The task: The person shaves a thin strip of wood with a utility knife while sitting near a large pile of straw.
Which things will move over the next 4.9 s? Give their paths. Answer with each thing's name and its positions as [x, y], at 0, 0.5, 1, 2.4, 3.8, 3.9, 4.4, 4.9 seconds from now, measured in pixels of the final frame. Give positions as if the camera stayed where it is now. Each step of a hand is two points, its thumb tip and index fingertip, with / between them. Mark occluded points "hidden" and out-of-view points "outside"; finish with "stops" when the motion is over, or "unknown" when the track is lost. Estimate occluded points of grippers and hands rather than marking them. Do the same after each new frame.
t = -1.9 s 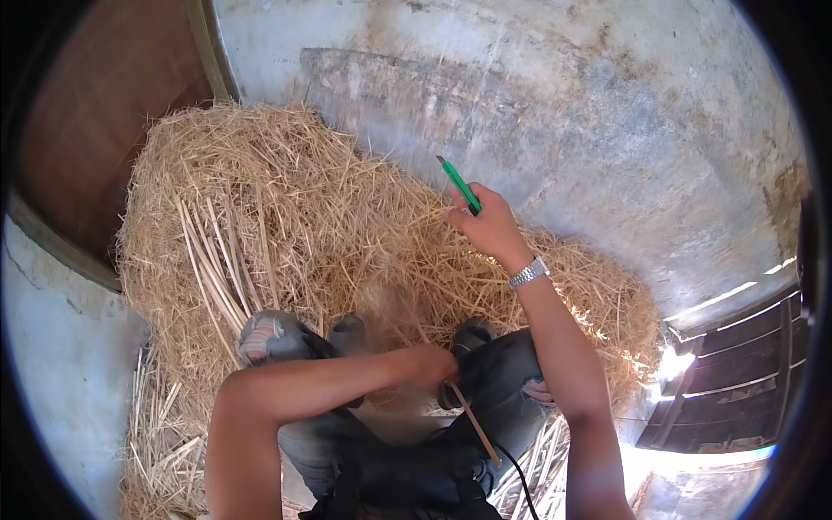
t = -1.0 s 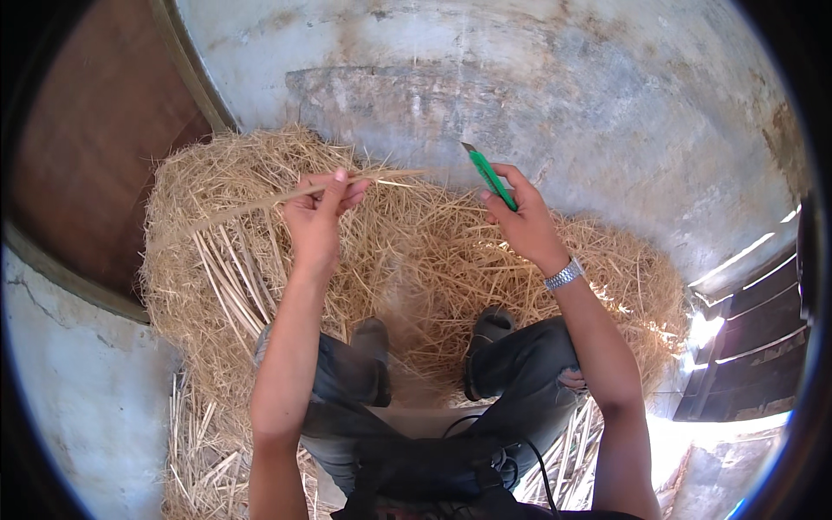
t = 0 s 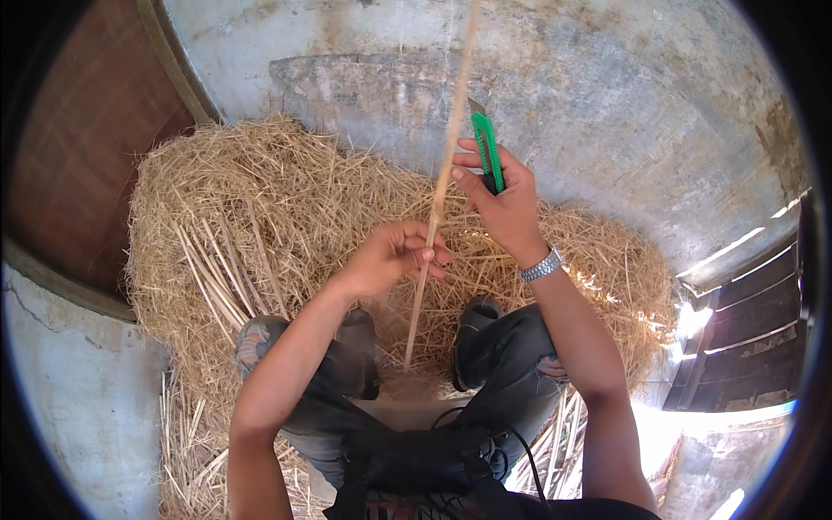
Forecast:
green utility knife: [487, 152] [433, 187] [475, 160] [439, 178] [396, 230] [396, 229] [394, 229] [396, 240]
thin wooden strip: [441, 195] [346, 214] [382, 239] [374, 240] [374, 241] [374, 241] [372, 243] [374, 250]
left hand: [431, 252]/[442, 241] [385, 205]/[384, 193] [433, 375]/[444, 311] [377, 267]/[375, 239] [381, 262]/[371, 231] [380, 263]/[370, 232] [380, 264]/[367, 232] [376, 273]/[365, 242]
right hand: [458, 171]/[462, 147] [416, 198]/[410, 211] [449, 172]/[437, 183] [445, 191]/[437, 198] [397, 234]/[417, 252] [396, 235]/[417, 251] [394, 233]/[411, 250] [392, 246]/[416, 257]

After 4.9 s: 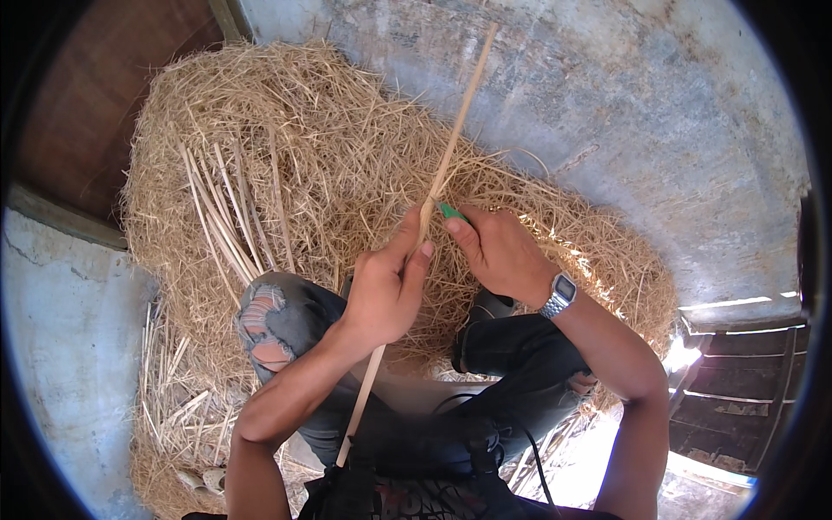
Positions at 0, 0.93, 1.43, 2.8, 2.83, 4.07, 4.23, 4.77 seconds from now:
green utility knife: [451, 213] [448, 210] [459, 195] [531, 177] [532, 177] [480, 222] stops
thin wooden strip: [425, 221] [422, 218] [429, 206] [462, 230] [462, 230] [444, 221] stops
left hand: [424, 249]/[414, 208] [422, 247]/[415, 209] [427, 234]/[430, 200] [451, 252]/[470, 230] [450, 252]/[471, 231] [436, 243]/[451, 218] stops
right hand: [450, 221]/[466, 237] [439, 220]/[464, 233] [456, 204]/[471, 221] [485, 193]/[494, 214] [485, 192]/[495, 213] [489, 249]/[499, 246] stops

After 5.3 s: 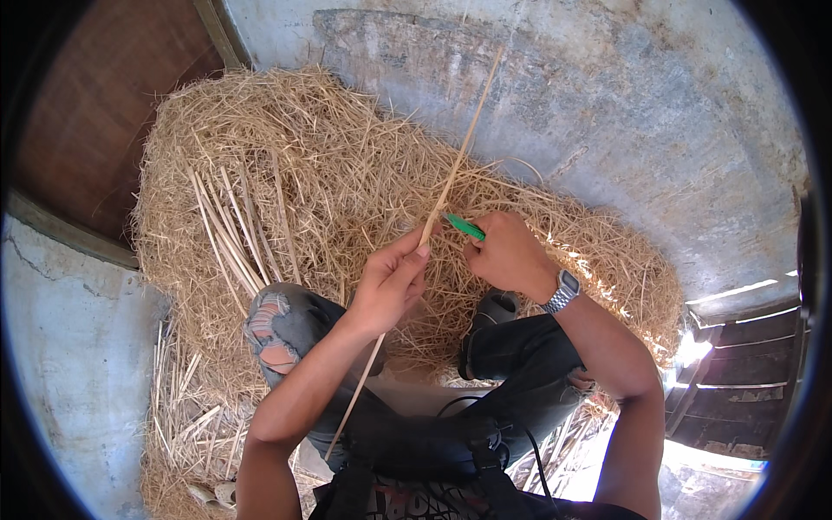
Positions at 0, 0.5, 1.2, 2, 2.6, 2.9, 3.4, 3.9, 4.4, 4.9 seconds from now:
green utility knife: [468, 227] [462, 236] [472, 216] [496, 198] [524, 186] [506, 196] [465, 225] [464, 223] [503, 205] [468, 234]
left hand: [424, 249]/[436, 226] [430, 265]/[421, 232] [423, 249]/[448, 229] [435, 260]/[431, 216] [438, 262]/[439, 221] [436, 260]/[436, 222] [426, 253]/[436, 221] [427, 258]/[431, 226] [428, 270]/[431, 236] [425, 269]/[422, 232]
right hand: [475, 249]/[486, 248] [473, 260]/[484, 257] [466, 224]/[467, 220] [451, 221]/[464, 221] [471, 200]/[473, 208] [463, 219]/[476, 226] [468, 240]/[478, 244] [474, 233]/[484, 231] [501, 216]/[511, 216] [480, 240]/[486, 241]

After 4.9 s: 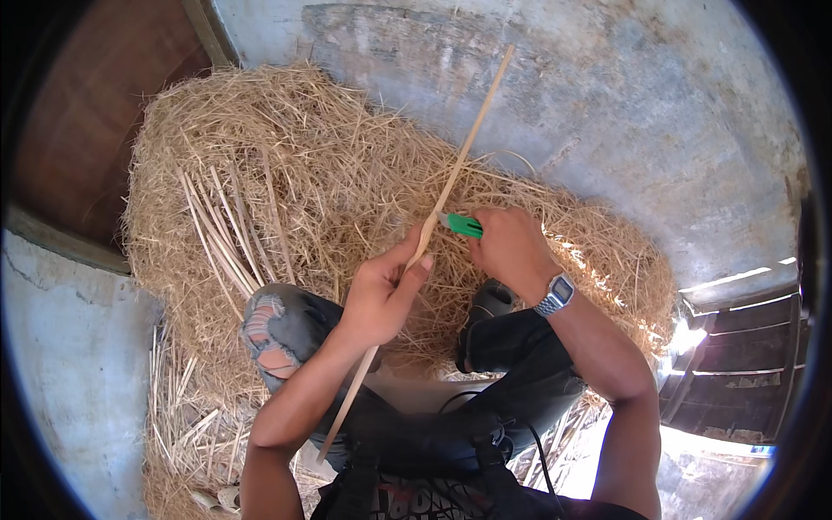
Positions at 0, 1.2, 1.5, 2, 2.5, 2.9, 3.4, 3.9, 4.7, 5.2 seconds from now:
green utility knife: [465, 226] [463, 226] [455, 221] [594, 159] [471, 217] [458, 223] [608, 159] [544, 192] [534, 154] [610, 177]
thin wooden strip: [428, 233] [427, 232] [422, 236] [446, 256] [429, 226] [428, 234] [479, 306] [448, 244] [444, 268] [459, 277]
left hand: [424, 263]/[420, 225] [423, 266]/[417, 226] [419, 267]/[410, 233] [438, 287]/[440, 252] [421, 255]/[438, 230] [419, 257]/[440, 241] [455, 323]/[480, 305] [430, 277]/[456, 256] [434, 300]/[446, 270] [444, 311]/[453, 281]
right hand: [477, 233]/[483, 233] [475, 237]/[483, 238] [478, 225]/[481, 227] [588, 173]/[593, 178] [481, 229]/[485, 224] [480, 230]/[479, 229] [603, 177]/[605, 178] [531, 201]/[535, 198] [551, 174]/[546, 169] [602, 192]/[606, 194]

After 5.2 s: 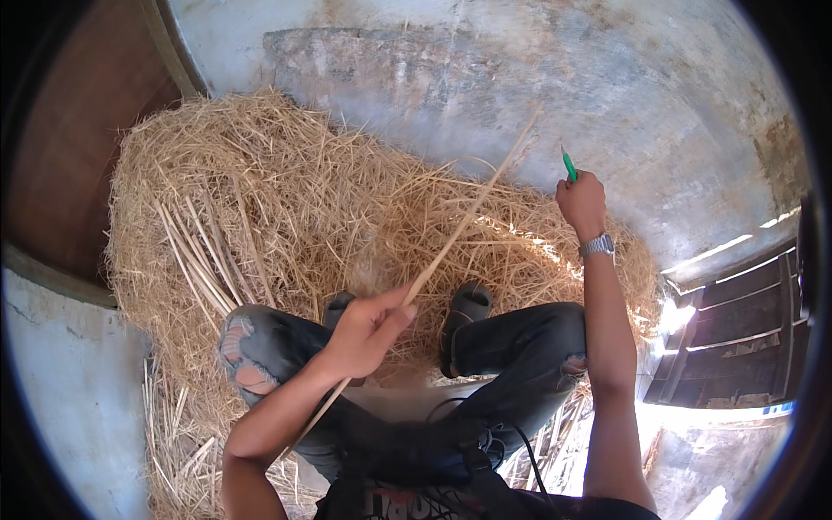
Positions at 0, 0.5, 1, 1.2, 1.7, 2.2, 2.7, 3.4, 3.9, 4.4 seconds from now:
green utility knife: [571, 168] [516, 183] [424, 249] [422, 235] [559, 164] [519, 172] [544, 173] [458, 204] [472, 206] [488, 184]
thin wooden strip: [422, 279] [411, 263] [393, 256] [390, 254] [405, 262] [349, 188] [251, 108] [369, 254] [403, 275] [422, 237]
left hand: [411, 314]/[419, 284] [403, 296]/[400, 262] [394, 285]/[387, 249] [391, 286]/[383, 251] [398, 298]/[396, 263] [354, 212]/[347, 191] [286, 98]/[291, 99] [444, 375]/[445, 331] [375, 311]/[378, 301] [397, 264]/[413, 277]
right hand: [564, 183]/[569, 185] [481, 189]/[493, 191] [444, 255]/[443, 248] [442, 240]/[444, 238] [544, 174]/[554, 180] [504, 183]/[514, 185] [505, 175]/[513, 160] [463, 219]/[456, 201] [487, 215]/[467, 191] [455, 190]/[466, 183]

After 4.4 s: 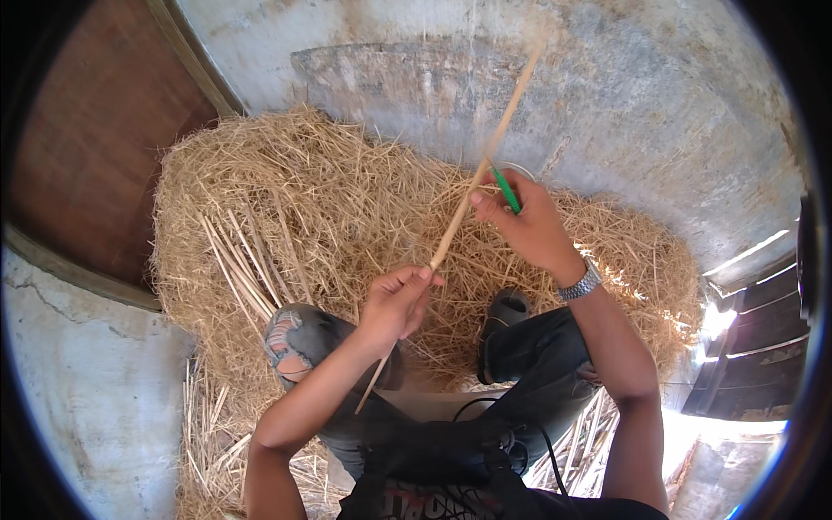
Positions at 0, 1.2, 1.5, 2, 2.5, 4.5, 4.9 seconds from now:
green utility knife: [507, 191] [456, 232] [465, 217] [484, 199] [480, 210] [472, 239] [470, 229]
thin wooden strip: [445, 246] [436, 225] [443, 217] [442, 209] [441, 213] [416, 275] [431, 248]
left hand: [421, 272]/[438, 284] [414, 289]/[429, 271] [418, 284]/[439, 270] [397, 289]/[434, 279] [424, 293]/[427, 267] [399, 311]/[407, 280] [423, 279]/[421, 243]
right hand: [473, 199]/[486, 191] [474, 241]/[479, 238] [485, 208]/[490, 214] [472, 208]/[474, 206] [442, 228]/[457, 230] [466, 233]/[456, 219] [456, 243]/[477, 241]

